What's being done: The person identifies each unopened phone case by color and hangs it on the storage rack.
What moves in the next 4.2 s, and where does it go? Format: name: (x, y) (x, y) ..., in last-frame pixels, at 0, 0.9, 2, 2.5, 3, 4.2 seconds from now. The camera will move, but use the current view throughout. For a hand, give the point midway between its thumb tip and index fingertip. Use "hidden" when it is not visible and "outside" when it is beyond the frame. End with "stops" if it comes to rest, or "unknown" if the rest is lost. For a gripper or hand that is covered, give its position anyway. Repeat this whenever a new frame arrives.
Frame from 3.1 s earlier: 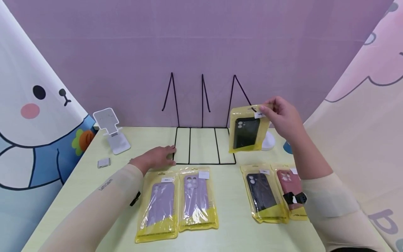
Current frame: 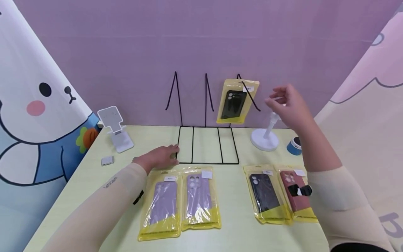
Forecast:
black phone case in yellow pouch: (266, 194) (266, 194) (264, 193) (260, 181) (256, 155) (250, 131)
right hand: (269, 94) (263, 153) (261, 169) (264, 155) (265, 144) (258, 109)

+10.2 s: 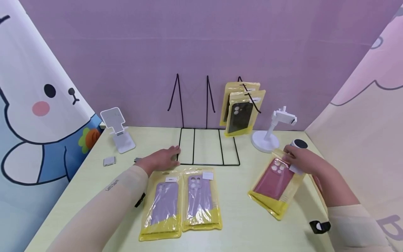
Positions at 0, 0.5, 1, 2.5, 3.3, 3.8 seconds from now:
red phone case in yellow pouch: (275, 182) (262, 175) (255, 165) (211, 131) (205, 128) (204, 117)
right hand: (283, 158) (269, 152) (255, 149) (216, 110) (216, 109) (215, 100)

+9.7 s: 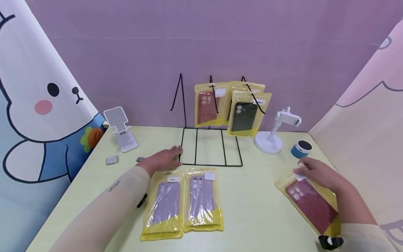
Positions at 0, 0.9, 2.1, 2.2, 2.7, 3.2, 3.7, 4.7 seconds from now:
red phone case in yellow pouch: (312, 205) (266, 173) (221, 140) (219, 138) (216, 133) (210, 128) (209, 120) (210, 114)
right hand: (296, 171) (268, 148) (235, 117) (234, 115) (229, 109) (226, 108) (227, 102) (226, 93)

